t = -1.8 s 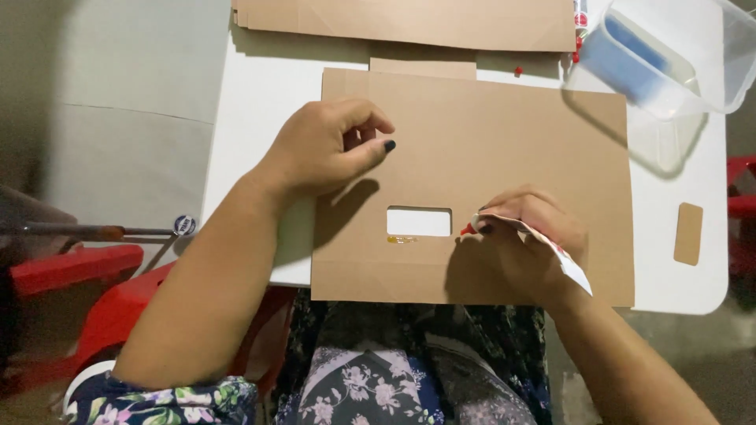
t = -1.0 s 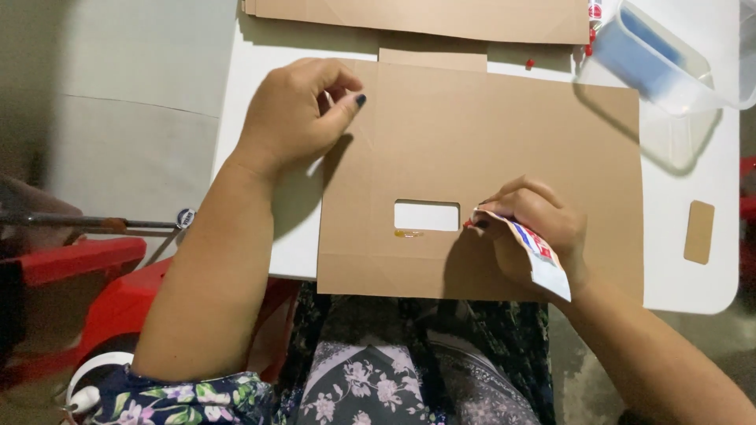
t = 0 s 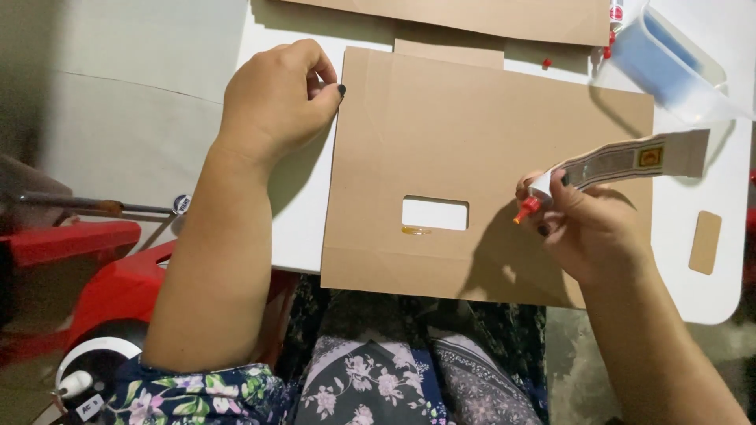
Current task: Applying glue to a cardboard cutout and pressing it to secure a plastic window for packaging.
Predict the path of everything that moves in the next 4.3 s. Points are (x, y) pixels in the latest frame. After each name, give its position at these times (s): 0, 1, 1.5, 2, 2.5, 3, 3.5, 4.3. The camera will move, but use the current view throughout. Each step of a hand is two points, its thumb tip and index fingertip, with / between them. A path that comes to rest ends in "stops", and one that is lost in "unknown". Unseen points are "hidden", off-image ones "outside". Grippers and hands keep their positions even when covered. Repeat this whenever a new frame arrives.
glue tube with red nozzle: (612, 163) (612, 165) (577, 216) (544, 240) (534, 244) (553, 211) (527, 223) (514, 212)
right hand: (556, 182)/(549, 187) (558, 184)/(561, 208) (519, 199)/(519, 216) (490, 206)/(489, 219) (479, 218)/(487, 215) (499, 187)/(492, 200) (488, 196)/(494, 197) (470, 190)/(483, 184)

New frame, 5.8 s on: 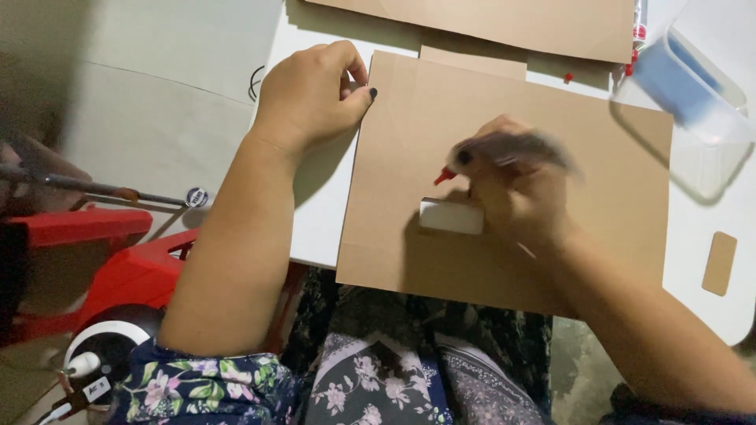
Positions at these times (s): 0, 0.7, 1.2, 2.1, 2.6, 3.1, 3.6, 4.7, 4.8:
glue tube with red nozzle: (508, 150) (620, 115) (607, 124) (623, 219) (630, 238) (636, 245) (642, 232) (456, 219) (456, 233)
right hand: (463, 152)/(454, 164) (556, 130)/(551, 145) (542, 140)/(544, 162) (581, 209)/(545, 209) (580, 220)/(559, 221) (589, 226)/(561, 230) (574, 214)/(568, 219) (405, 211)/(411, 195) (405, 214)/(407, 208)

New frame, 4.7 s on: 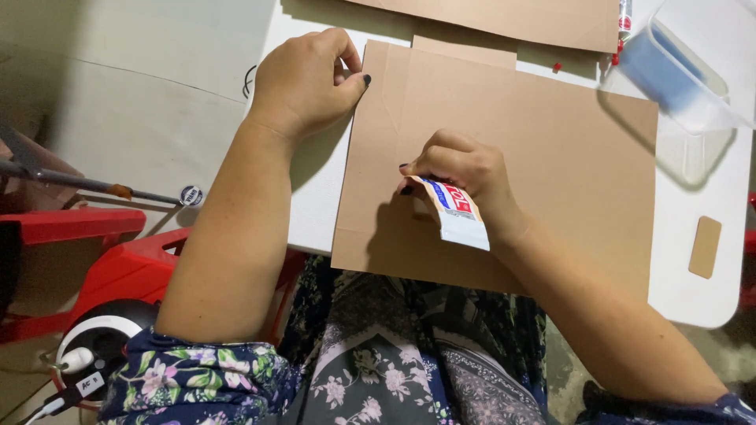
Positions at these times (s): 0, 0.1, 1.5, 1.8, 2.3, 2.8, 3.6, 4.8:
glue tube with red nozzle: (449, 202) (449, 215) (478, 191) (573, 137) (610, 216) (619, 227) (524, 243) (510, 253)
right hand: (399, 194)/(405, 179) (399, 198)/(401, 192) (423, 182)/(417, 186) (503, 149)/(482, 149) (555, 204)/(539, 206) (560, 212)/(547, 219) (472, 206)/(472, 221) (475, 216)/(471, 220)

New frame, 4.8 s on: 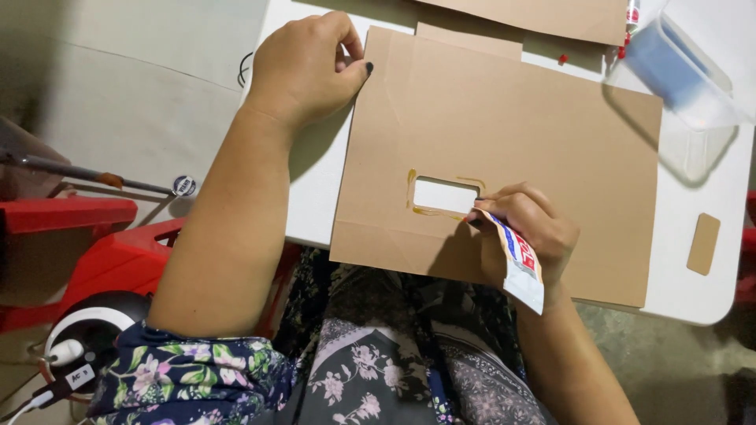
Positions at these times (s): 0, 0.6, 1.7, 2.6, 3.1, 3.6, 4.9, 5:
glue tube with red nozzle: (514, 248) (627, 197) (543, 241) (544, 241) (562, 223) (559, 235) (468, 178) (464, 179)
right hand: (479, 209)/(474, 214) (560, 194)/(545, 194) (513, 204)/(492, 209) (508, 199)/(501, 208) (511, 191)/(504, 196) (500, 206)/(501, 205) (416, 163)/(425, 158) (412, 161)/(422, 160)

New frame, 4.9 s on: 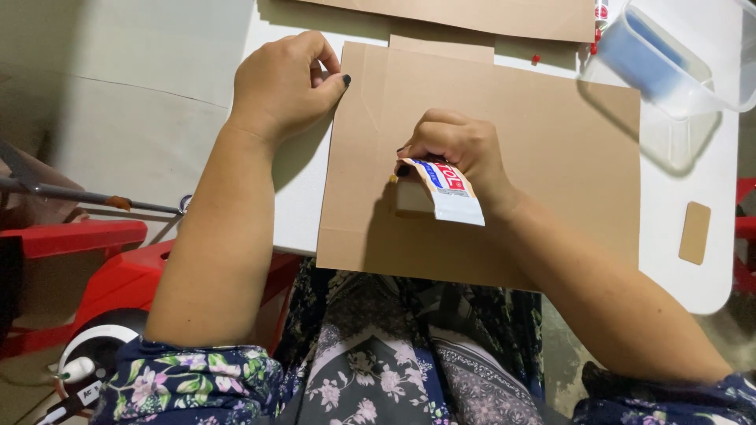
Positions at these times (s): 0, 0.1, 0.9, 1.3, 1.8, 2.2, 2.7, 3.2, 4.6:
glue tube with red nozzle: (443, 181) (438, 182) (450, 184) (467, 186) (481, 187) (514, 141) (652, 145) (726, 201) (745, 174)
right hand: (391, 169)/(401, 164) (387, 168)/(398, 166) (397, 176)/(409, 168) (429, 172)/(424, 171) (438, 162)/(440, 173) (454, 148)/(460, 143) (608, 140)/(590, 149) (734, 226)/(741, 171) (708, 179)/(712, 155)

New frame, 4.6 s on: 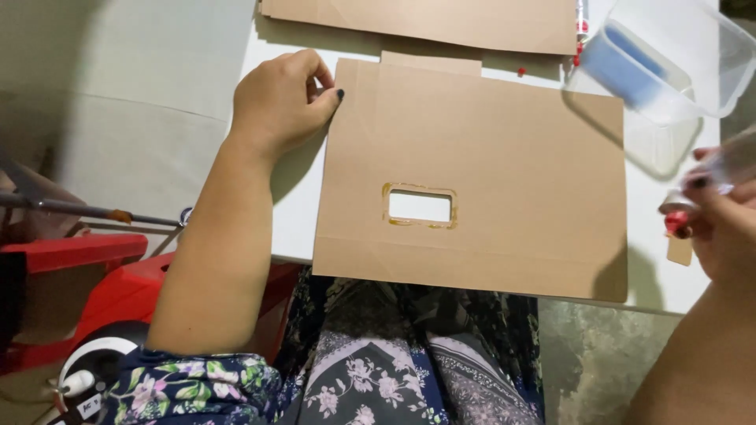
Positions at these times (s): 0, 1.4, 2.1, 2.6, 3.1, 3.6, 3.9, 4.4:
glue tube with red nozzle: (721, 175) (648, 182) stops
clear plastic window film: hidden hidden (490, 152) (477, 142) (451, 188) (438, 204) (430, 202) (424, 202)
left hand: (327, 94)/(321, 93) (391, 142)/(399, 130) (464, 136)/(466, 107) (457, 132)/(459, 133) (415, 175)/(421, 172) (398, 188)/(404, 188) (389, 192)/(389, 194) (389, 188)/(387, 188)
right hand: (689, 181)/(692, 157) (660, 61)/(669, 48) (514, 160)/(508, 142) (499, 144)/(494, 129) (489, 193)/(483, 172) (473, 209)/(473, 186) (468, 206)/(465, 194) (460, 205)/(461, 195)

